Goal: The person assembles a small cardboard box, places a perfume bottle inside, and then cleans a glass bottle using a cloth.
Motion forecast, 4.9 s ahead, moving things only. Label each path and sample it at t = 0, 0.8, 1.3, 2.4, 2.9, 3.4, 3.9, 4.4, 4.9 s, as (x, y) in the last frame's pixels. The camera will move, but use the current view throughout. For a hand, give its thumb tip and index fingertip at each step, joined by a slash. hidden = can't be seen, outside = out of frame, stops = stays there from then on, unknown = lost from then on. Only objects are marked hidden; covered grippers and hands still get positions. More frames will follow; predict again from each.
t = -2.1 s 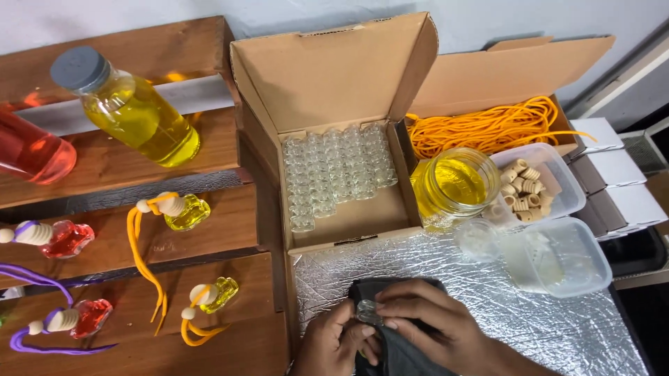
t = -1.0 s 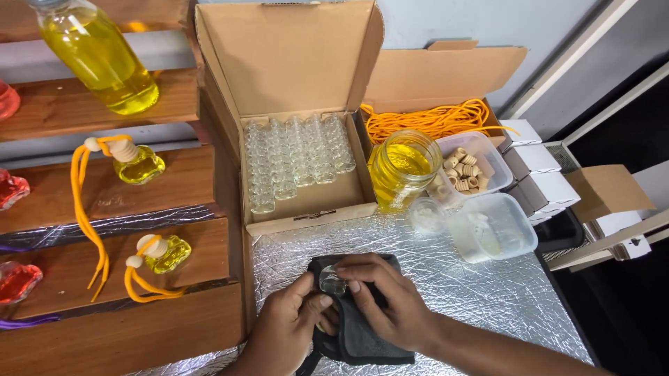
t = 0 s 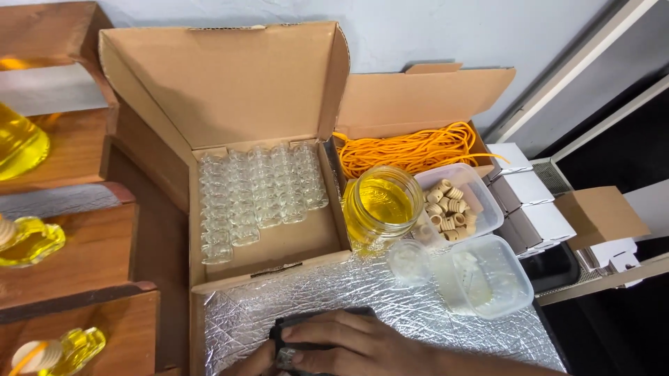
small clear glass bottle: (286, 358) (301, 350) (299, 351) (300, 355) (295, 353) (294, 353) (292, 350) (289, 356) (295, 360)
dark gray and green cloth: (314, 334) outside outside outside stops
left hand: outside/(296, 338) (300, 372)/(313, 339) (302, 373)/(315, 352) outside/(310, 367) outside/(306, 364) outside/(310, 363) outside/(313, 355) (295, 375)/(308, 339) outside/(311, 357)
right hand: outside/(290, 358) (318, 371)/(306, 356) (322, 370)/(300, 350) (314, 368)/(295, 337) (314, 360)/(303, 333) (314, 367)/(303, 343) (315, 369)/(301, 339) outside/(299, 357) outside/(299, 373)

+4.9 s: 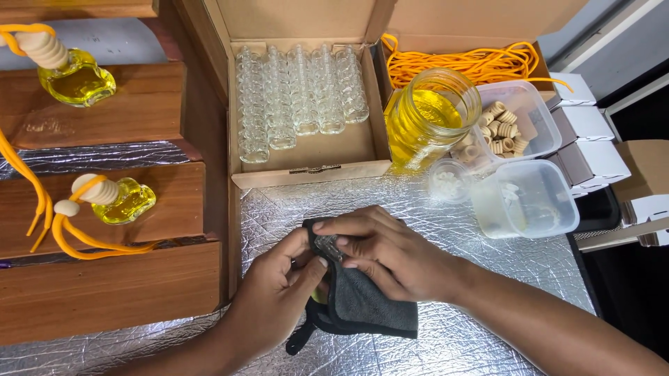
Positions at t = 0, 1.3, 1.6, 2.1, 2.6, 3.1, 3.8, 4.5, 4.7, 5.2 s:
small clear glass bottle: (327, 247) (337, 257) (337, 252) (331, 252) (333, 249) (332, 253) (334, 256) (332, 250) (330, 251) (322, 251)
left hand: (329, 263)/(341, 250) (336, 268)/(346, 254) (333, 267)/(346, 253) (333, 268)/(346, 259) (331, 266)/(346, 250) (331, 268)/(344, 257) (326, 271)/(336, 266) (329, 270)/(342, 260) stops
right hand: (344, 263)/(335, 249) (348, 252)/(338, 235) (348, 258)/(339, 235) (341, 274)/(336, 247) (349, 266)/(335, 238) (344, 272)/(335, 254) (351, 276)/(337, 250) (340, 268)/(344, 244) (349, 265)/(344, 244) (338, 270)/(333, 242)

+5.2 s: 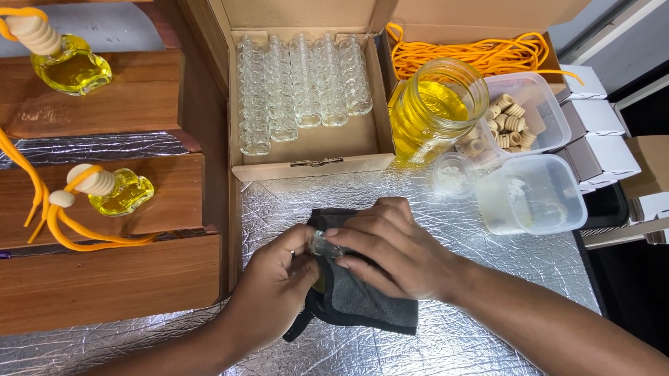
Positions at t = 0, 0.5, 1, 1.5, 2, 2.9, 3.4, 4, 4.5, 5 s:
small clear glass bottle: (325, 245) (338, 244) (347, 233) (342, 242) (337, 236) (323, 249) (335, 239) (333, 242) (338, 242) (344, 248)
dark gray and green cloth: (358, 288) (356, 287) (335, 270) (342, 275) (347, 273) (344, 273) (346, 263) (344, 269) (351, 269) (353, 272)
left hand: (326, 263)/(341, 251) (328, 256)/(338, 255) (305, 235)/(317, 230) (322, 250)/(336, 241) (323, 248)/(330, 242) (308, 251)/(327, 255) (327, 253)/(331, 229) (337, 262)/(338, 238) (338, 258)/(344, 237) (339, 270)/(347, 256)
right hand: (340, 266)/(335, 237) (339, 277)/(343, 255) (343, 258)/(341, 246) (345, 265)/(339, 237) (351, 260)/(341, 228) (339, 259)/(339, 252) (351, 255)/(356, 249) (352, 255)/(343, 243) (348, 245)/(336, 232) (353, 239)/(345, 233)

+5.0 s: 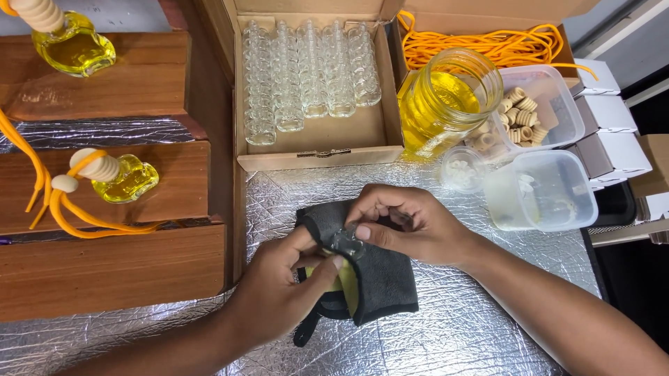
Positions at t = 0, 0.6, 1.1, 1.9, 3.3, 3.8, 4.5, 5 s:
small clear glass bottle: (348, 241) (342, 228) (347, 240) (355, 246) hidden (337, 235) hidden hidden
dark gray and green cloth: (358, 266) (346, 259) stops
left hand: (343, 263)/(351, 250) (336, 254)/(327, 227) (338, 253)/(346, 231) (336, 256)/(349, 230) (336, 257)/(347, 236) (331, 254)/(335, 237) (327, 245)/(342, 226) (336, 253)/(341, 236)
right hand: (358, 232)/(349, 226) (360, 240)/(366, 231) (361, 260)/(369, 246) (363, 259)/(364, 248) (357, 269)/(356, 256) (349, 247)/(351, 235) (355, 253)/(354, 246) (361, 252)/(353, 243)

